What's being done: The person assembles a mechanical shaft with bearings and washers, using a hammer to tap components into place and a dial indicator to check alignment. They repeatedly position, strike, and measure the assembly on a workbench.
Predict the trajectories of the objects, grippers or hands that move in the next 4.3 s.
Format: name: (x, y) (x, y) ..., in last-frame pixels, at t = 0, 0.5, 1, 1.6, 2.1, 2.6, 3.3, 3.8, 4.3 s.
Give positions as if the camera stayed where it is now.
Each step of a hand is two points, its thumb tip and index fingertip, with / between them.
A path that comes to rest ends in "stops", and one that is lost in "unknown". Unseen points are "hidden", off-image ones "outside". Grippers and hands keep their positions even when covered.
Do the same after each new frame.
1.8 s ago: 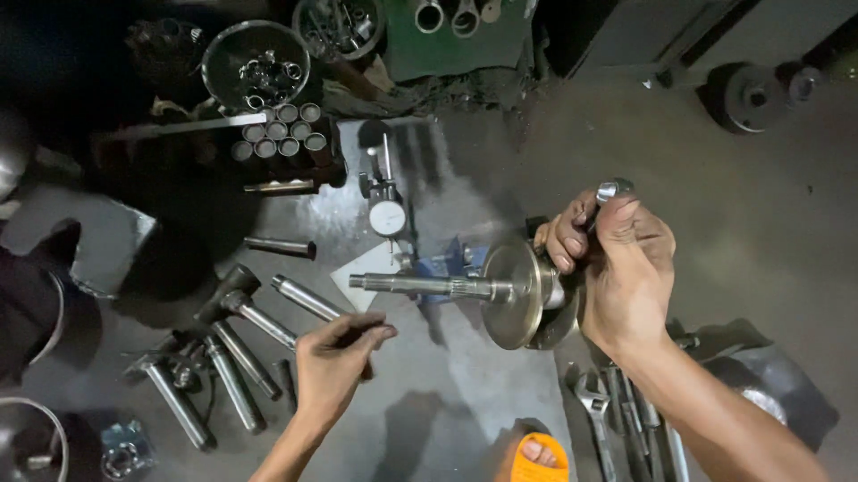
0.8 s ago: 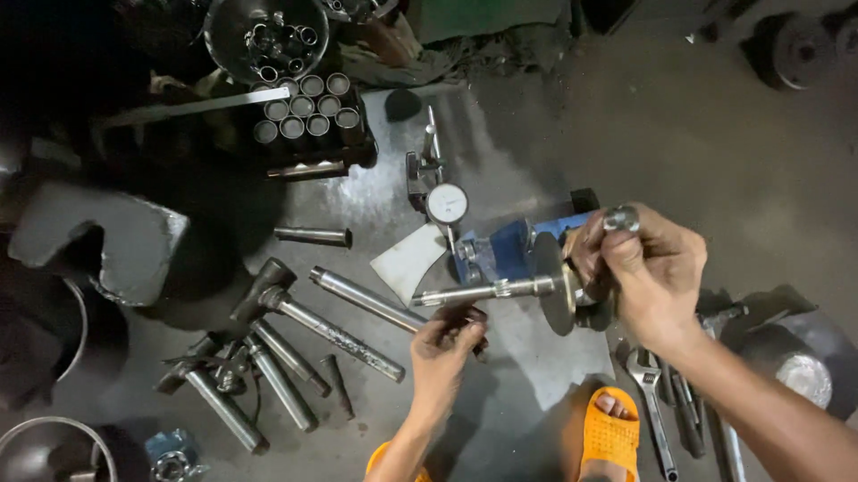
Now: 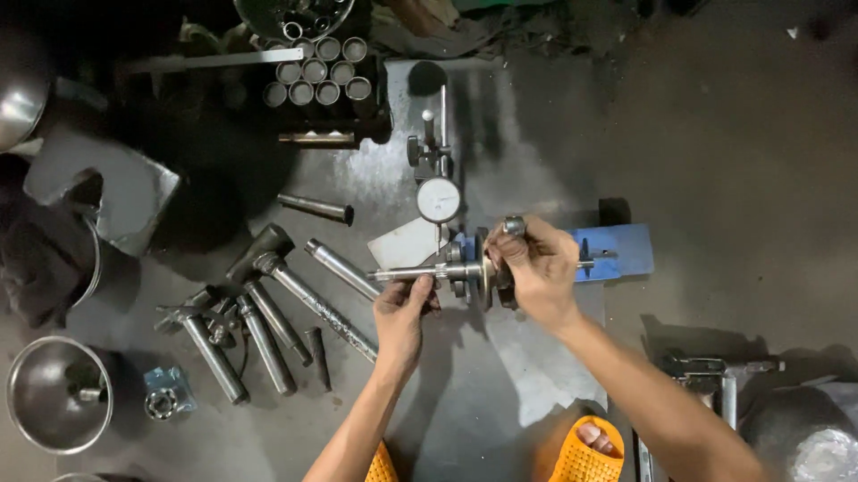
steel crankshaft with connecting rod: (491, 269) (497, 273) (503, 282) (499, 285) (549, 284) (525, 278) (484, 268) (497, 279) (507, 305)
dial indicator on magnetic stand: (438, 199) (438, 199) (438, 199) (438, 199) (438, 199) (438, 199) (438, 199) (438, 199) (434, 221)
large steel-handled hammer: (303, 291) (303, 291) (303, 291) (303, 291) (303, 291) (264, 323) (282, 276) (291, 275) (277, 295)
long steel tube with stepped end: (346, 272) (346, 272) (346, 272) (346, 272) (358, 304) (300, 314) (312, 275) (317, 267) (308, 289)
left hand: (425, 279)/(431, 279) (465, 304)/(454, 292) (467, 307)/(462, 288) (466, 310)/(459, 292) (411, 355)/(420, 334) (360, 360)/(353, 354) (369, 321)/(357, 312) (377, 298)/(367, 276) (420, 227)/(404, 159)
right hand: (499, 238)/(495, 241) (610, 246)/(599, 248) (566, 279)/(564, 279) (566, 279)/(564, 286) (568, 269)/(568, 260) unknown

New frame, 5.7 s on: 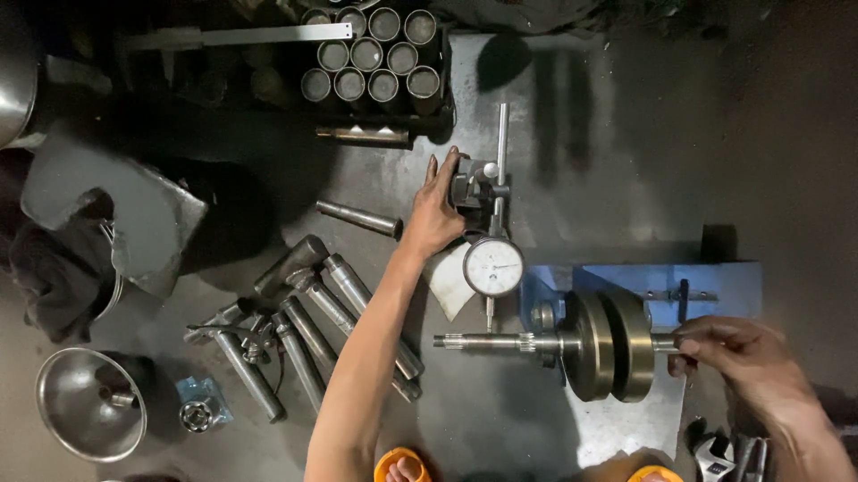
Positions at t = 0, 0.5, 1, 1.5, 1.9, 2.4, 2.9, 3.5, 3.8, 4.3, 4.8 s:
steel crankshaft with connecting rod: (606, 345) (606, 348) (602, 351) (600, 351) (595, 356) stops
right hand: (682, 342)/(684, 345) (693, 350)/(678, 335) (687, 357)/(684, 338) (683, 370)/(677, 339) (692, 341)/(704, 351) (696, 371)/(679, 342) (695, 345)/(712, 351) (689, 353)/(684, 351) (691, 371)/(678, 342) (692, 354)/(685, 347) (684, 354)/(685, 349)

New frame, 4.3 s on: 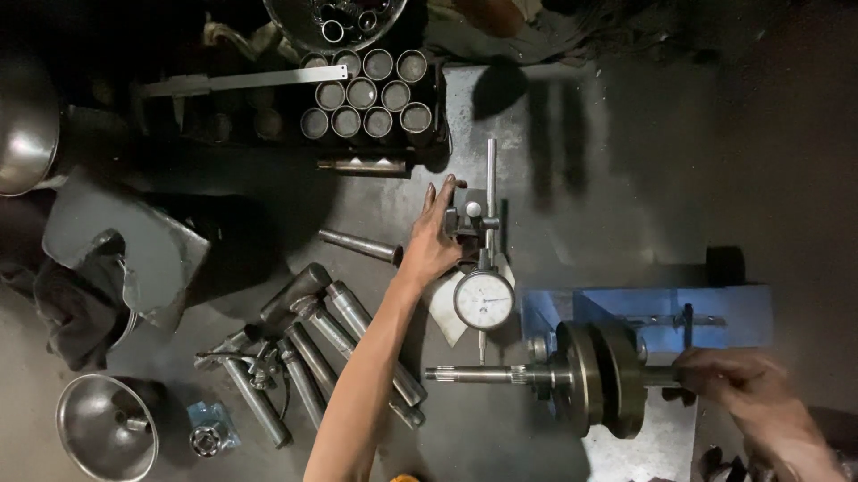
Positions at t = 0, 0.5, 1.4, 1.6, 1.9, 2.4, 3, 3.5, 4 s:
steel crankshaft with connecting rod: (599, 378) (600, 378) (599, 380) (599, 382) (601, 381) (601, 379) (600, 381) (583, 368) (559, 354)
dial indicator on magnetic stand: (483, 300) (484, 300) (483, 302) (484, 303) (484, 302) (483, 303) (482, 305) (465, 298) (465, 298)
left hand: (466, 242)/(453, 176) (456, 243)/(455, 177) (456, 244)/(455, 179) (455, 246)/(456, 180) (457, 246)/(456, 179) (459, 245)/(455, 179) (460, 244)/(454, 180) (466, 266)/(437, 209) (487, 358)/(482, 329)
right hand: (700, 377)/(692, 368) (691, 377)/(693, 371) (693, 377)/(689, 378) (691, 383)/(686, 376) (696, 380)/(690, 378) (691, 392)/(687, 370) (686, 390)/(683, 374) (664, 385)/(667, 365) (613, 368)/(616, 314)

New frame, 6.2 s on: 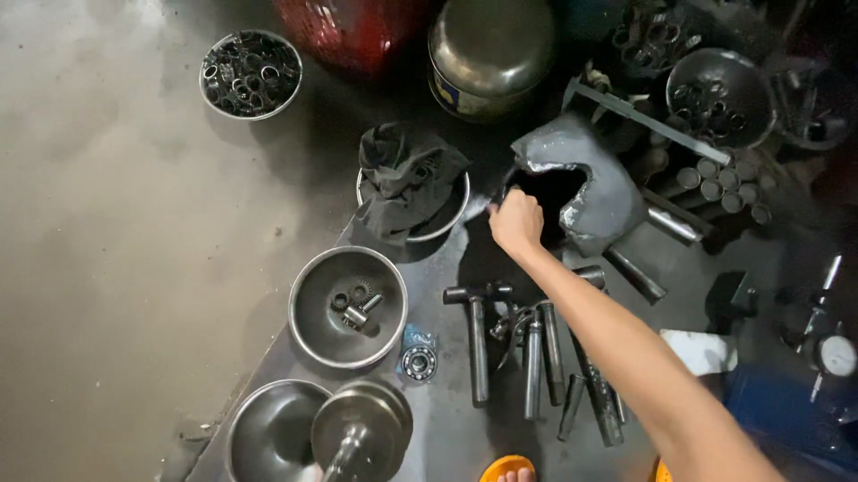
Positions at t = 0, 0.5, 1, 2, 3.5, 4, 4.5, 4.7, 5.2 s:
steel crankshaft with connecting rod: hidden hidden (419, 335) (484, 256) (472, 297) (605, 347) outside outside outside
large steel-handled hammer: (593, 368) (593, 368) (589, 319) (649, 278) (663, 255) (605, 289) (632, 346) stops
cylindrical steel stand with notched plate: (570, 194) (541, 168) (551, 192) stops
right hand: (490, 204)/(508, 202) (585, 144)/(558, 153) (581, 266)/(593, 272) (635, 278)/(626, 271) (640, 256)/(632, 250) (598, 311)/(611, 278) outside outside outside

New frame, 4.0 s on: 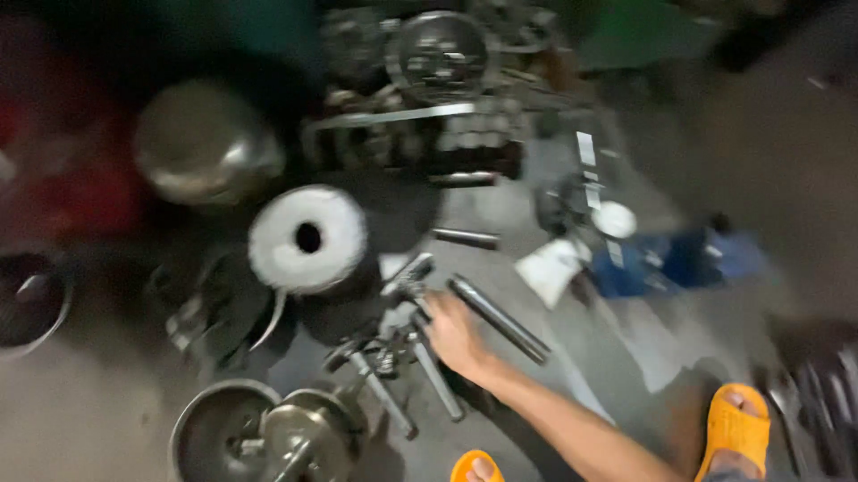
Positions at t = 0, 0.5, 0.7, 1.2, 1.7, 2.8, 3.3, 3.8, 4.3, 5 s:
steel crankshaft with connecting rod: (406, 384) (576, 383) (740, 335) (730, 276) (672, 286) (639, 300) (664, 311) (672, 321) (675, 325) (678, 327)
large steel-handled hammer: (422, 301) (459, 339) stops
right hand: (430, 321)/(422, 288) (649, 378)/(618, 355) (830, 364)/(794, 325) (772, 289)/(758, 260) (723, 285)/(714, 265) (725, 261)/(709, 274) (713, 302)/(712, 319) (717, 321)/(722, 329) (730, 335)/(721, 320) (727, 328)/(729, 334)

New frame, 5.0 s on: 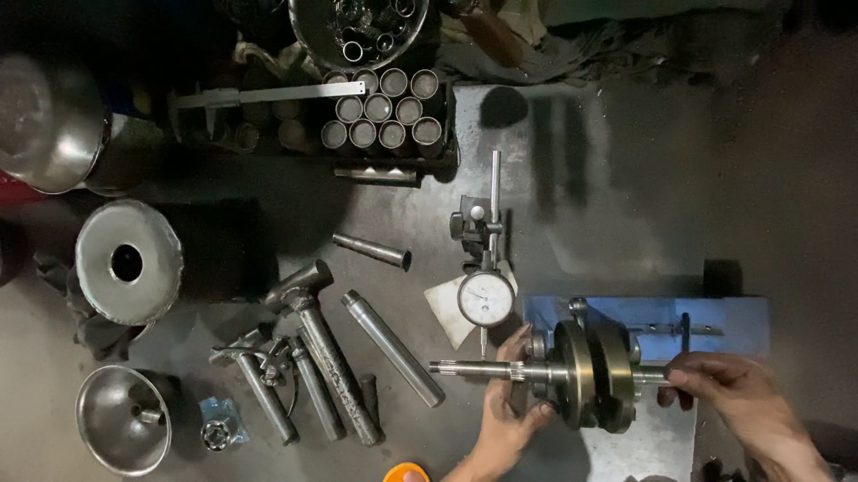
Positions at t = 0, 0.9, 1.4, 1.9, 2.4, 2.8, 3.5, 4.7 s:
steel crankshaft with connecting rod: (593, 374) (591, 370) (587, 368) (585, 365) (584, 364) (569, 335) (543, 300) (552, 299)
dial indicator on magnetic stand: (485, 299) (485, 299) (485, 299) (485, 299) (485, 299) (485, 299) (454, 233) (458, 242)
left hand: (550, 407)/(529, 336) (549, 404)/(521, 334) (545, 406)/(523, 340) (545, 408)/(523, 344) (543, 404)/(524, 345) (454, 267)/(426, 222) (441, 196)/(431, 160) (443, 202)/(432, 154)
right hand: (673, 377)/(679, 380) (678, 366)/(699, 372) (674, 376)/(675, 356) (663, 377)/(665, 356) (665, 373)/(667, 364) (661, 331)/(657, 334) (628, 293)/(612, 292) (627, 306)/(622, 291)

